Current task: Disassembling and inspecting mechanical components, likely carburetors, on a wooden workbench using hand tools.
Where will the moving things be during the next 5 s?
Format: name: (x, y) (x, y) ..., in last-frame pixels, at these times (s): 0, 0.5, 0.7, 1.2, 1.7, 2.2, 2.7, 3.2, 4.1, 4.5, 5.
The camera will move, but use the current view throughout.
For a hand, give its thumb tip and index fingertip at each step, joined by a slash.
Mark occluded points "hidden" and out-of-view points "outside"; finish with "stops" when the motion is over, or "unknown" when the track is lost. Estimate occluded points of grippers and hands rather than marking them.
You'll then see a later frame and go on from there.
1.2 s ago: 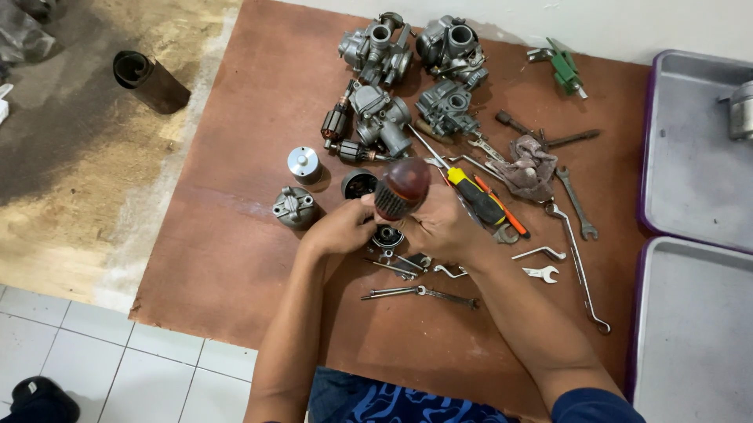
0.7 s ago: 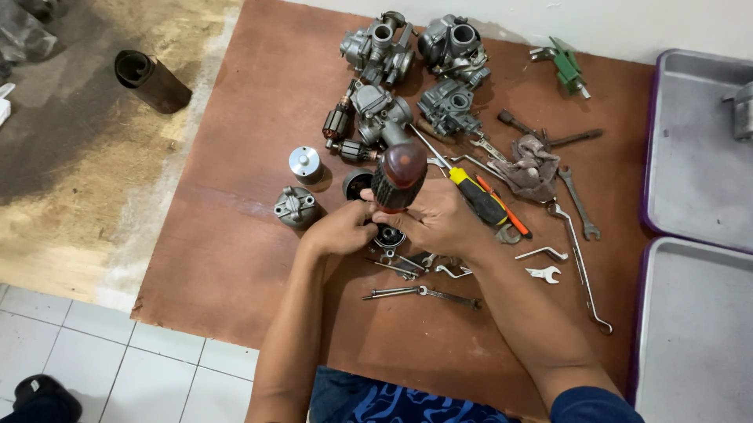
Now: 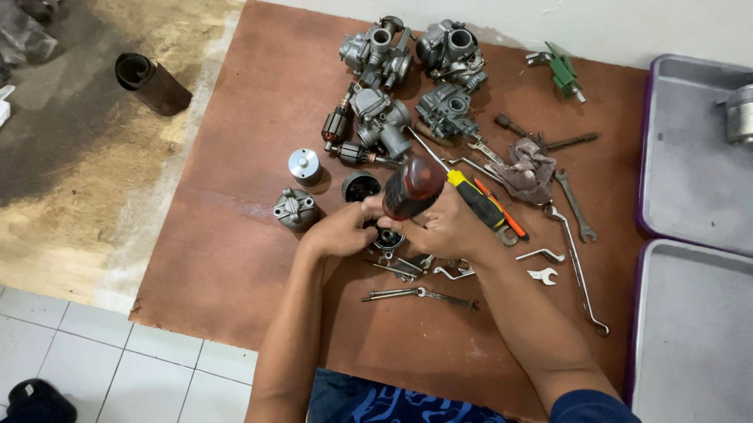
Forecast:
large screwdriver with red and black handle: (402, 201) (393, 196) (409, 194) (405, 191) (402, 204) (406, 202) (422, 188) (412, 189) (404, 111) stops
left hand: (374, 232)/(385, 234) (372, 233)/(376, 234) (372, 237)/(373, 233) (377, 232)/(375, 235) (382, 229)/(387, 231) (385, 227)/(385, 232) (379, 236)/(374, 233) (375, 236)/(385, 231) (371, 227)/(406, 217) stops
right hand: (379, 216)/(386, 224) (386, 216)/(386, 214) (388, 215)/(384, 214) (382, 214)/(384, 210) (379, 226)/(381, 219) (383, 224)/(391, 216) (385, 219)/(386, 219) (384, 219)/(391, 225) (444, 173)/(447, 167) (446, 173)/(453, 165) (408, 247)/(403, 231)

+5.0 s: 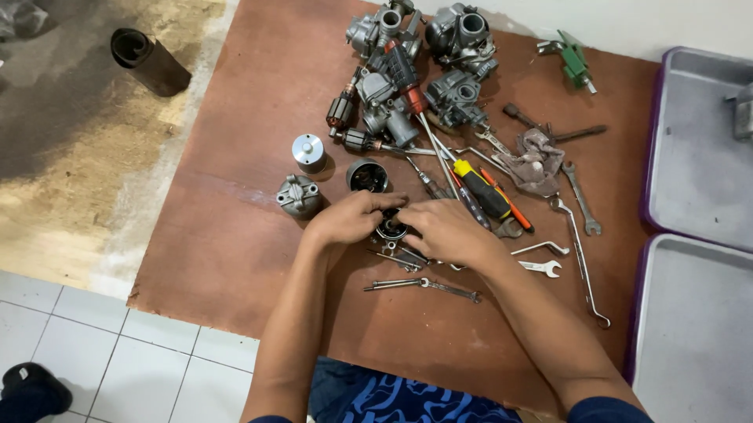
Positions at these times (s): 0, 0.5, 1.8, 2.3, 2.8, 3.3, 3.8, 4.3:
left hand: (375, 216)/(410, 207) (376, 218)/(406, 208) (380, 218)/(407, 212) (378, 215)/(405, 207) (380, 217)/(405, 206) (381, 230)/(403, 196) (383, 230)/(403, 198) (380, 238)/(404, 200)
right hand: (410, 240)/(405, 223) (401, 244)/(410, 234) (394, 246)/(406, 241) (400, 243)/(397, 221) (403, 241)/(398, 219) (418, 243)/(419, 237) (418, 275)/(421, 269) (420, 230)/(416, 227)

